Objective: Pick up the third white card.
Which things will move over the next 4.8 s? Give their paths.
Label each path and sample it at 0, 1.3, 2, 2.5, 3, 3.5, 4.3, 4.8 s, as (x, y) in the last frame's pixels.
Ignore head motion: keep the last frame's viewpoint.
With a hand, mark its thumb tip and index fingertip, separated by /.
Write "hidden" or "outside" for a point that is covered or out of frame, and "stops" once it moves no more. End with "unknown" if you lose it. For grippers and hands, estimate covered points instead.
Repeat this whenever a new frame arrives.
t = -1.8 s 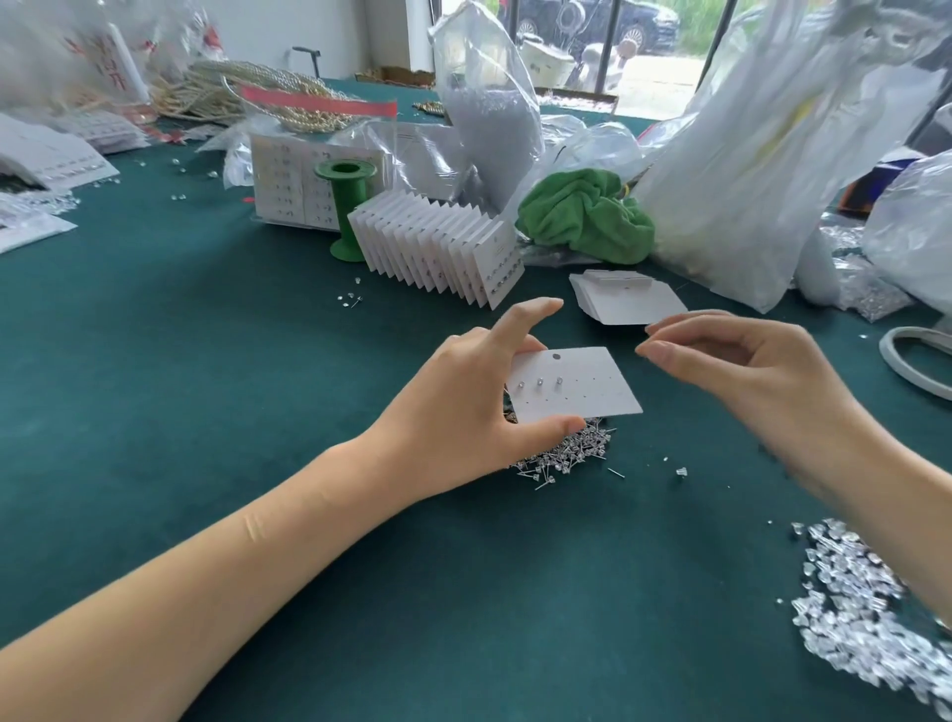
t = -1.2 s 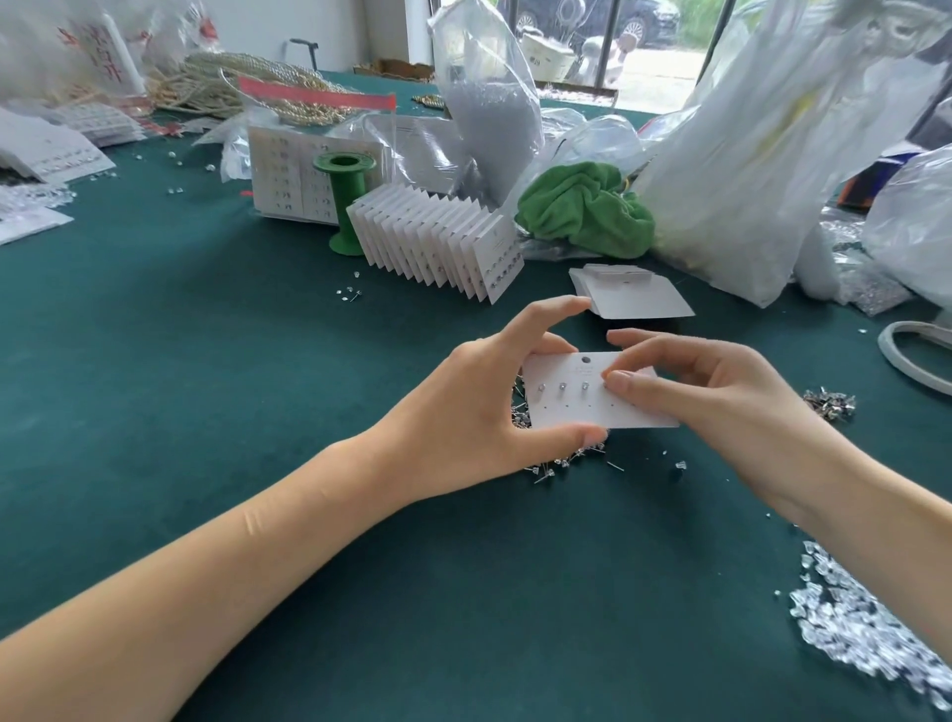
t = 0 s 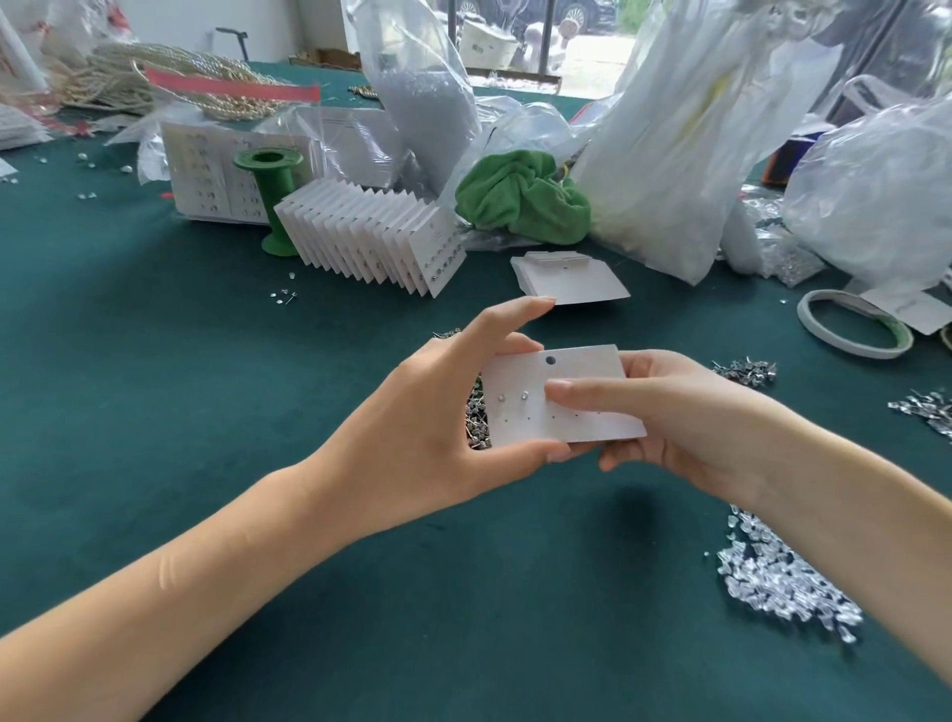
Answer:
white earring card: (559, 399) outside (805, 606) (792, 607) (787, 608) (790, 618) (794, 628) (869, 571)
left hand: (573, 459)/(561, 298) (732, 479)/(728, 484) (860, 567)/(832, 562) (859, 574)/(831, 568) (857, 583)/(843, 580) (850, 588)/(845, 593) (823, 591)/(828, 601) (760, 478)/(765, 478)
right hand: (553, 397)/(523, 395) (944, 504)/outside (843, 575)/(824, 581) (838, 574)/(819, 577) (829, 573)/(814, 576) (827, 575)/(809, 580) (806, 589)/(834, 601) (907, 554)/(876, 546)

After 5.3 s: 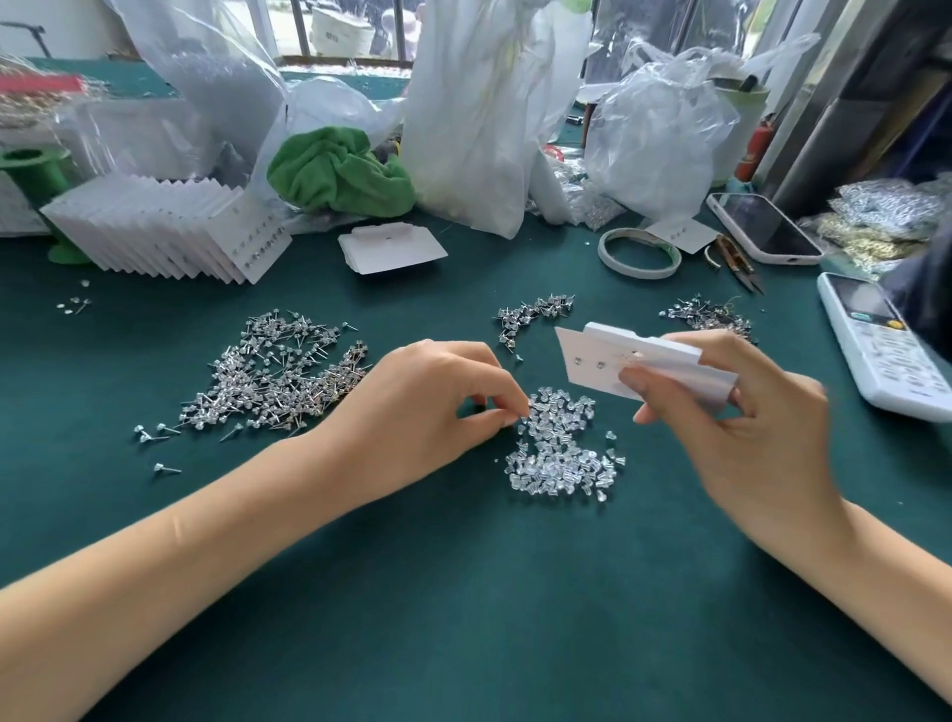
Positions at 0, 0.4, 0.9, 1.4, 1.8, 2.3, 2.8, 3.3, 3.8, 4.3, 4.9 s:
white earring card: (640, 366) (616, 404) (543, 492) (545, 501) (545, 504) (565, 497) (573, 497) (567, 496) (557, 496) (573, 385) (402, 313)
left hand: (524, 420)/(535, 421) (529, 416)/(525, 411) (569, 448)/(570, 447) (580, 458)/(575, 458) (573, 463)/(574, 461) (577, 468)/(577, 468) (570, 469)/(574, 471) (569, 472)/(577, 474) (567, 463)/(571, 471) (542, 329)/(556, 331) (417, 361)/(410, 260)
right hand: (628, 369)/(634, 355) (620, 396)/(614, 388) (578, 453)/(567, 462) (576, 449)/(563, 460) (573, 452)/(561, 460) (595, 432)/(596, 464) (593, 445)/(606, 464) (584, 429)/(608, 464) (583, 424)/(609, 476) (552, 398)/(593, 403) (387, 299)/(384, 301)

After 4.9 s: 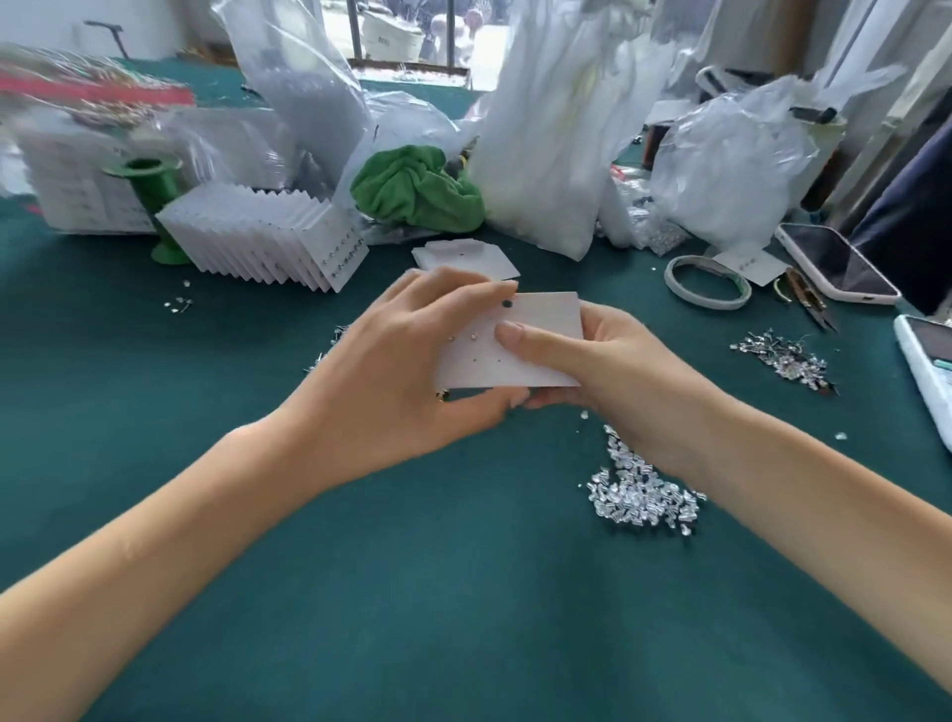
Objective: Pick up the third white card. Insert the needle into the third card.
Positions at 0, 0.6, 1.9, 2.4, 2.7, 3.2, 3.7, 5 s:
white earring card: (507, 341) (378, 329) (400, 360) (414, 378) (418, 380) (417, 379) (418, 377) (394, 353)
silver stud earring: hidden hidden (409, 355) (423, 375) (428, 375) (427, 373) (428, 373) (403, 348)
silver stud earring: hidden (445, 395) (455, 356) (451, 369) (451, 371) (453, 371) (453, 371) (421, 346)
left hand: (526, 390)/(514, 290) (393, 368)/(360, 282) (418, 398)/(400, 303) (430, 417)/(418, 312) (431, 419)/(419, 312) (432, 418)/(418, 312) (434, 418)/(419, 311) (414, 387)/(389, 291)
right hand: (497, 328)/(486, 327) (444, 398)/(453, 401) (458, 359)/(452, 354) (458, 374)/(446, 373) (459, 374)/(448, 374) (469, 366)/(470, 376) (473, 362)/(476, 380) (422, 422)/(444, 411)

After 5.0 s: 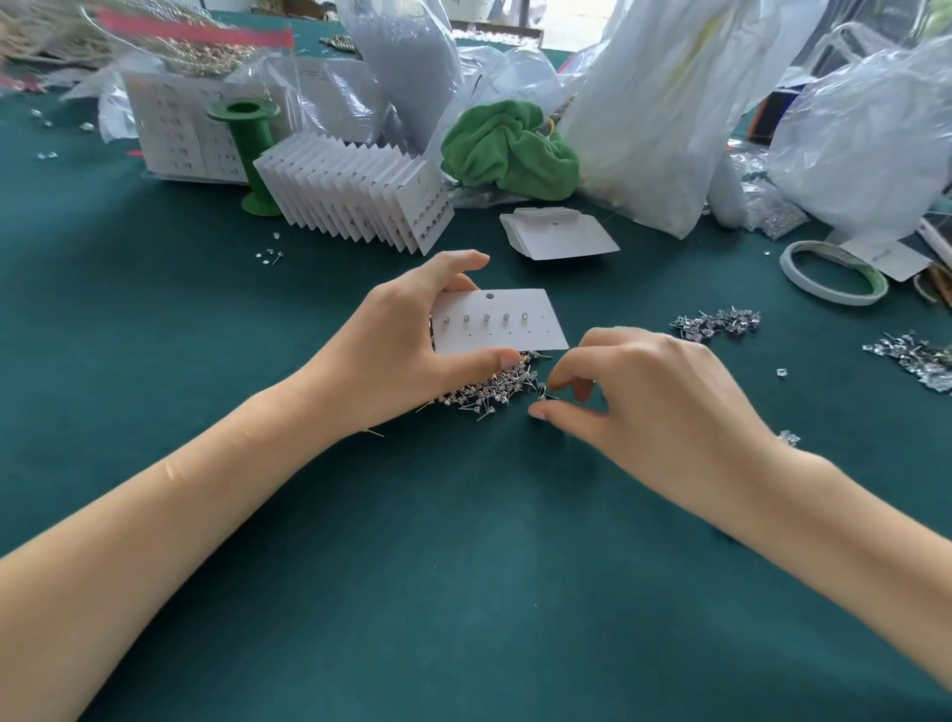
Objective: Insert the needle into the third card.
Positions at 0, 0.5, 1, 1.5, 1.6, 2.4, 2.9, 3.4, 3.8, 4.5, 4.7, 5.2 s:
white earring card: (495, 322) (496, 327) (524, 350) (527, 355) (527, 355) (530, 351) (537, 348) (546, 343) (832, 349) (926, 384) (815, 431) (770, 516)
silver stud earring: (506, 317) (506, 323) (536, 345) (539, 350) (539, 350) (541, 345) (547, 342) (558, 340) (675, 356) (933, 393) hidden hidden
silver stud earring: (525, 317) (526, 323) (557, 347) (560, 352) (560, 352) (563, 347) (569, 342) hidden hidden hidden hidden hidden
silver stud earring: (543, 396) (556, 370) (586, 341) (588, 350) (587, 351) (584, 350) (592, 345) hidden hidden hidden hidden hidden
left hand: (519, 360)/(493, 255) (519, 368)/(496, 262) (539, 395)/(537, 275) (543, 398)/(540, 280) (543, 399)/(540, 282) (549, 394)/(541, 279) (551, 394)/(544, 271) (562, 404)/(553, 255) (613, 380)/(622, 366) (710, 400)/(696, 401) (704, 328)/(705, 332) (809, 478)/(816, 490)
right hand: (523, 398)/(543, 389) (555, 370)/(561, 388) (581, 325)/(583, 347) (579, 336)/(589, 355) (577, 334)/(590, 357) (579, 312)/(605, 330) (576, 329)/(548, 356) (571, 341)/(579, 358) (886, 356)/(874, 355) (946, 400)/outside (900, 446)/(871, 454) (867, 478)/(797, 491)

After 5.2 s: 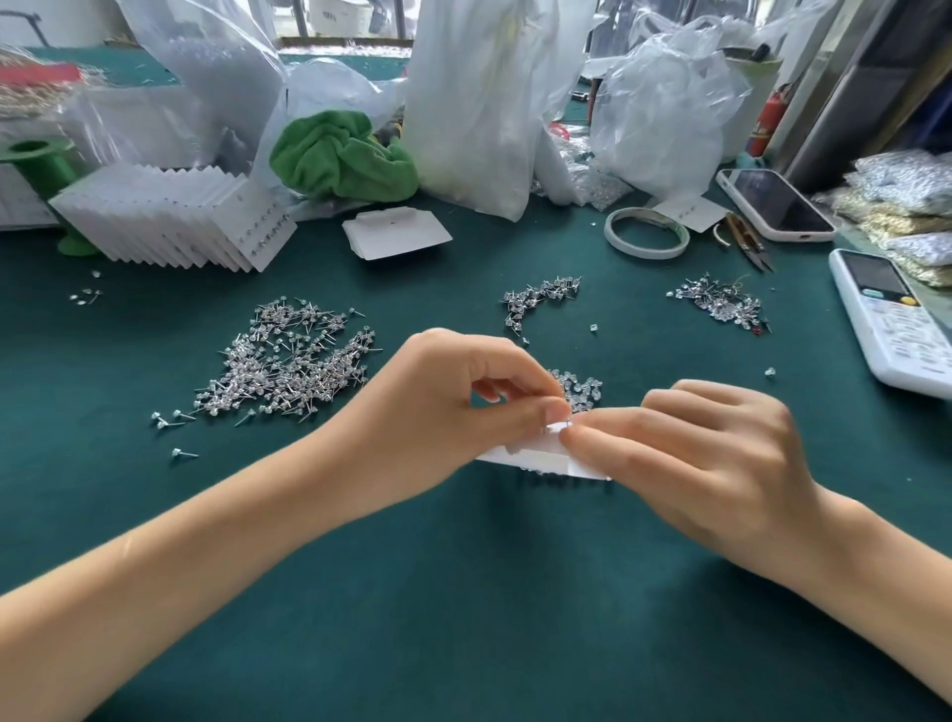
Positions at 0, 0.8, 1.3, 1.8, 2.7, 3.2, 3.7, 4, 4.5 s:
white earring card: (541, 454) (537, 457) (538, 459) (542, 470) (546, 470) (545, 478) (647, 293) (631, 305) (623, 309)
silver stud earring: hidden hidden hidden hidden hidden hidden (653, 308) (637, 318) (630, 322)
left hand: (565, 414)/(569, 423) (565, 415)/(570, 429) (568, 426)/(573, 434) (566, 435)/(566, 445) (572, 435)/(573, 443) (576, 445)/(575, 457) (489, 382)/(495, 383) (500, 389)/(506, 390) (508, 400)/(588, 377)
right hand: (594, 403)/(573, 428) (597, 410)/(574, 434) (595, 414)/(570, 434) (591, 430)/(585, 446) (604, 425)/(581, 450) (597, 431)/(576, 450) (679, 308)/(727, 294) (655, 316)/(710, 311) (644, 320)/(692, 312)

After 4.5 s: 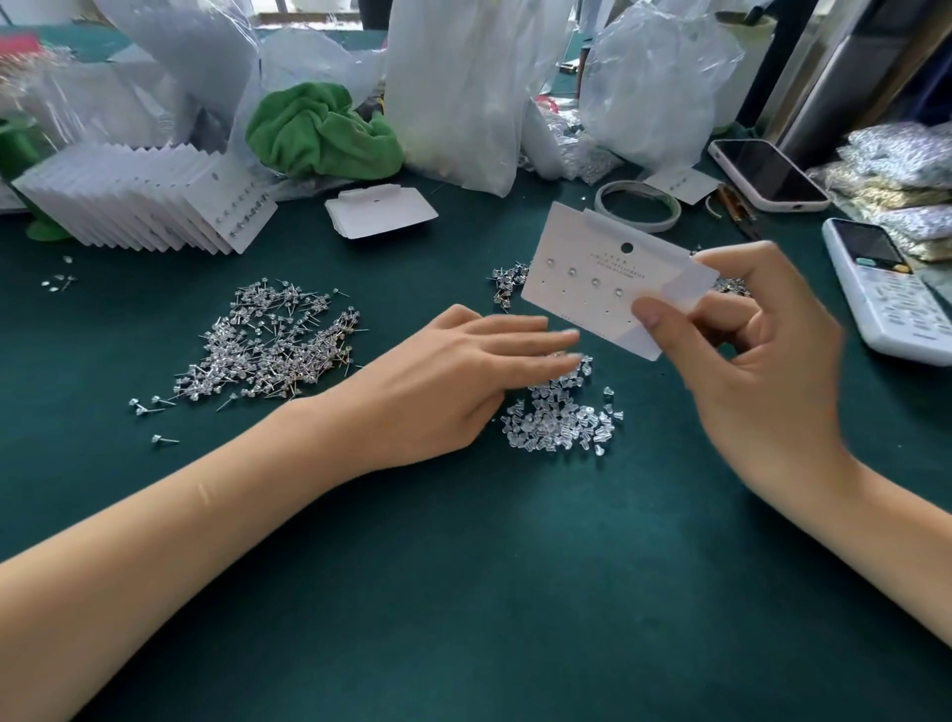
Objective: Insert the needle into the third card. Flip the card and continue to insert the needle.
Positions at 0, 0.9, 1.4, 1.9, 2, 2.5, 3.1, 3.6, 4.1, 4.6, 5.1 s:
white earring card: (611, 278) (609, 286) (593, 308) (507, 430) (506, 434) (509, 443) (509, 447) (510, 444) (511, 457) (502, 466) (502, 391)
silver stud earring: (619, 292) (616, 298) (600, 317) hidden hidden hidden hidden hidden hidden hidden hidden
left hand: (497, 378)/(578, 352) (482, 352)/(499, 344) (479, 354)/(487, 352) (537, 340)/(546, 330) (557, 377)/(564, 365) (576, 406)/(581, 410) (578, 413)/(583, 415) (570, 408)/(572, 412) (569, 421)/(568, 430) (560, 437)/(560, 445) (521, 300)/(542, 333)
right hand: (634, 289)/(683, 278) (636, 294)/(675, 284) (629, 315)/(665, 292) (573, 396)/(560, 409) (577, 397)/(558, 414) (578, 399)/(550, 416) (577, 401)/(549, 419) (576, 399)/(553, 413) (585, 400)/(546, 424) (577, 404)/(544, 434) (563, 377)/(555, 382)

